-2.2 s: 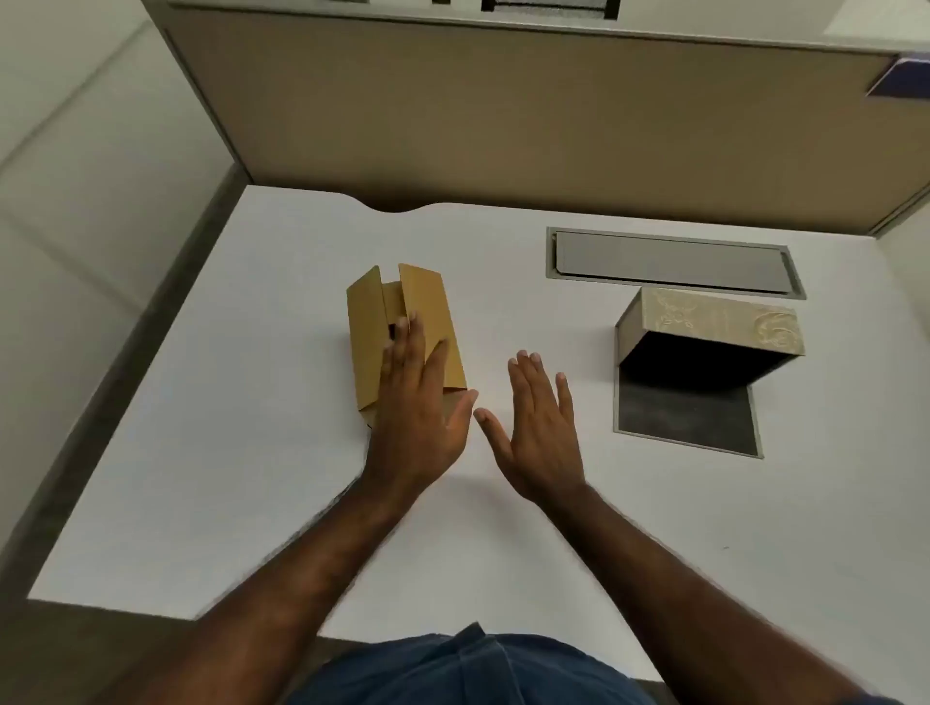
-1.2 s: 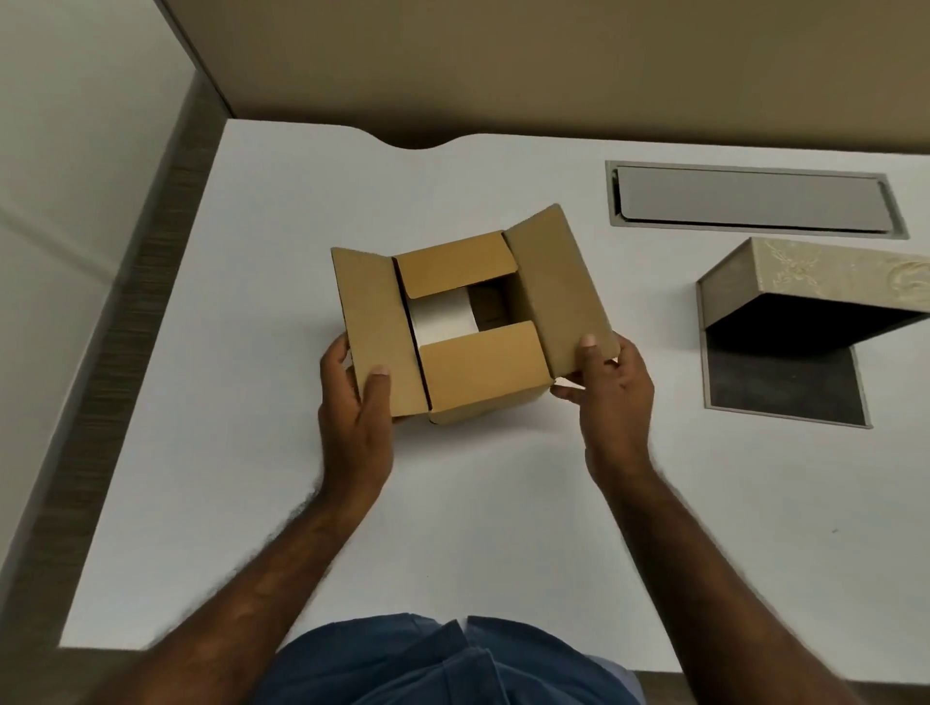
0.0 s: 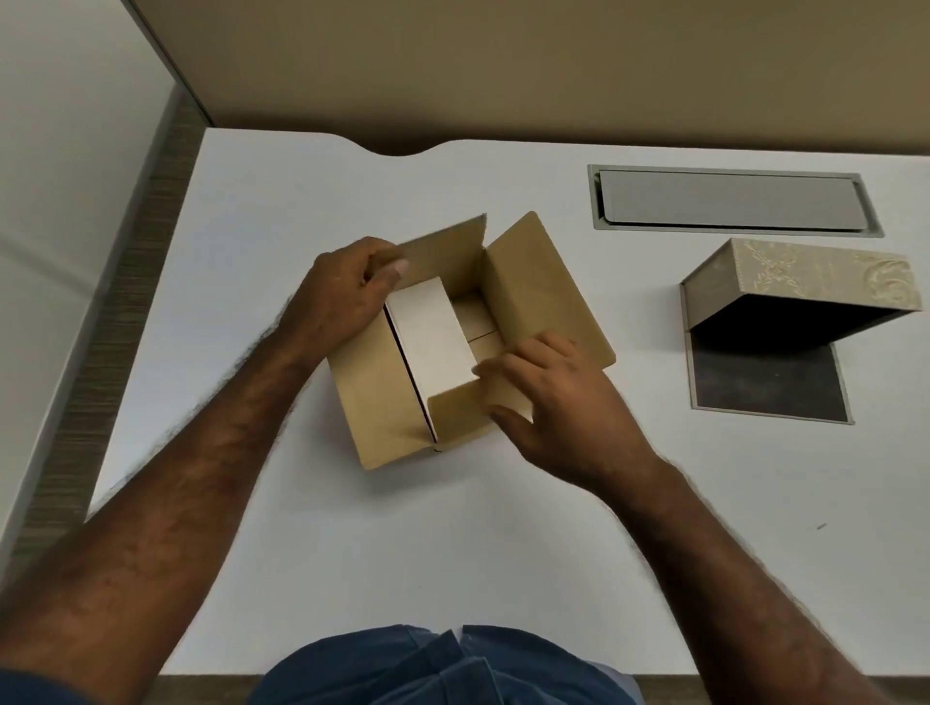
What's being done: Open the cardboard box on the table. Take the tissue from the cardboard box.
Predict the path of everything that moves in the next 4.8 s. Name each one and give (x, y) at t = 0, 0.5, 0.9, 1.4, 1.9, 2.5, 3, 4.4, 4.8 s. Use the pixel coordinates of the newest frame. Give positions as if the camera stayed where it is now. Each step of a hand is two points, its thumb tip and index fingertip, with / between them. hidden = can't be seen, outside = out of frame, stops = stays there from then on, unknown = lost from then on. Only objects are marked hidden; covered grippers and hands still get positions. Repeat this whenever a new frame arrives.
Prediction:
brown cardboard box: (462, 339) (460, 358) (464, 360) (463, 359) (465, 358) (460, 363) (463, 366) (434, 369) (434, 369)
stack of white tissues: (433, 345) (433, 345) (433, 345) (405, 367) (393, 359) (391, 359) (392, 367) hidden outside
left hand: (402, 262)/(397, 254) (372, 273)/(368, 265) (367, 324)/(354, 292) (368, 355)/(365, 318) (369, 356)/(365, 318) (365, 357)/(363, 322) (367, 362)/(360, 331) (688, 344)/(672, 369) (842, 430)/(842, 409)
right hand: (489, 408)/(481, 367) (498, 522)/(509, 476) (435, 351)/(466, 341) (420, 370)/(458, 368) (408, 383)/(448, 368) (419, 374)/(443, 372) (410, 361)/(428, 370) (776, 466)/(741, 478) outside/(927, 506)

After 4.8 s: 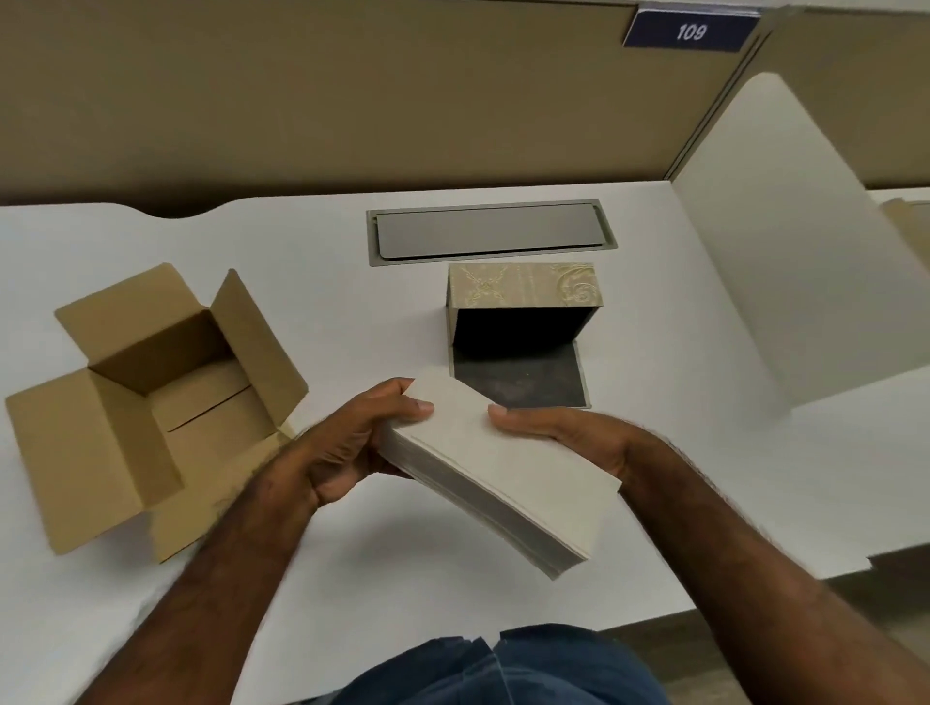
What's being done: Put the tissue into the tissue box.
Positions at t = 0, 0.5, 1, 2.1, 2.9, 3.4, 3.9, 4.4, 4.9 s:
stack of white tissues: (494, 470) (541, 379) (544, 355) (544, 347) (553, 346) (547, 350) (550, 347) (562, 346) (562, 346)
left hand: (434, 413)/(450, 395) (471, 374)/(467, 360) (480, 360)/(480, 346) (478, 354)/(478, 354) (468, 363)/(476, 356) (464, 365)/(469, 360) (461, 361)/(471, 371) (447, 322)/(447, 316) (448, 324)/(452, 299)
right hand: (503, 415)/(496, 465) (615, 345)/(577, 383) (578, 351)/(570, 359) (603, 327)/(588, 335) (615, 332)/(589, 338) (593, 343)/(590, 343) (586, 348)/(591, 343) (597, 305)/(620, 282) (555, 322)/(578, 253)

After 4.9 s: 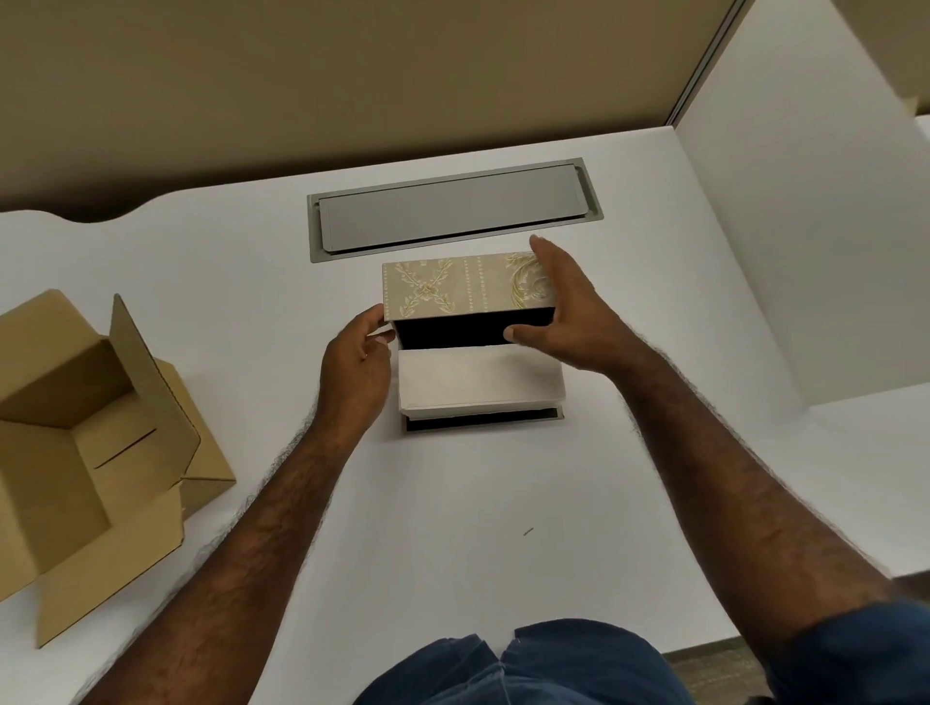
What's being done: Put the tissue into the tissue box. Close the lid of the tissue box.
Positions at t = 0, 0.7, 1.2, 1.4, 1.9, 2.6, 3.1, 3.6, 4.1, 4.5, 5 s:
stack of white tissues: (481, 381) (481, 381) (481, 381) (477, 396) (477, 392) (480, 411) (478, 411) (477, 393) (476, 371) stops
beige patterned tissue box with hinged lid: (474, 313) (474, 343) (474, 340) (474, 341) (475, 342) (478, 356) (478, 352) (479, 356) (481, 370) (479, 373) (472, 351)
left hand: (378, 340)/(384, 308) (384, 371)/(387, 358) (445, 441)/(378, 332) (440, 427)/(374, 329) (436, 410)/(393, 347) (429, 410)/(405, 376) (437, 407)/(405, 370) (435, 418)/(403, 386) (427, 429)/(413, 396) (444, 428)/(377, 363) (439, 396)/(401, 348)
right hand: (503, 333)/(533, 242) (521, 420)/(532, 312) (516, 408)/(532, 305) (518, 410)/(532, 307) (519, 409)/(534, 312) (535, 410)/(551, 348) (542, 396)/(551, 332) (545, 402)/(552, 351) (540, 412)/(548, 385) (517, 403)/(542, 345) (503, 374)/(525, 319)

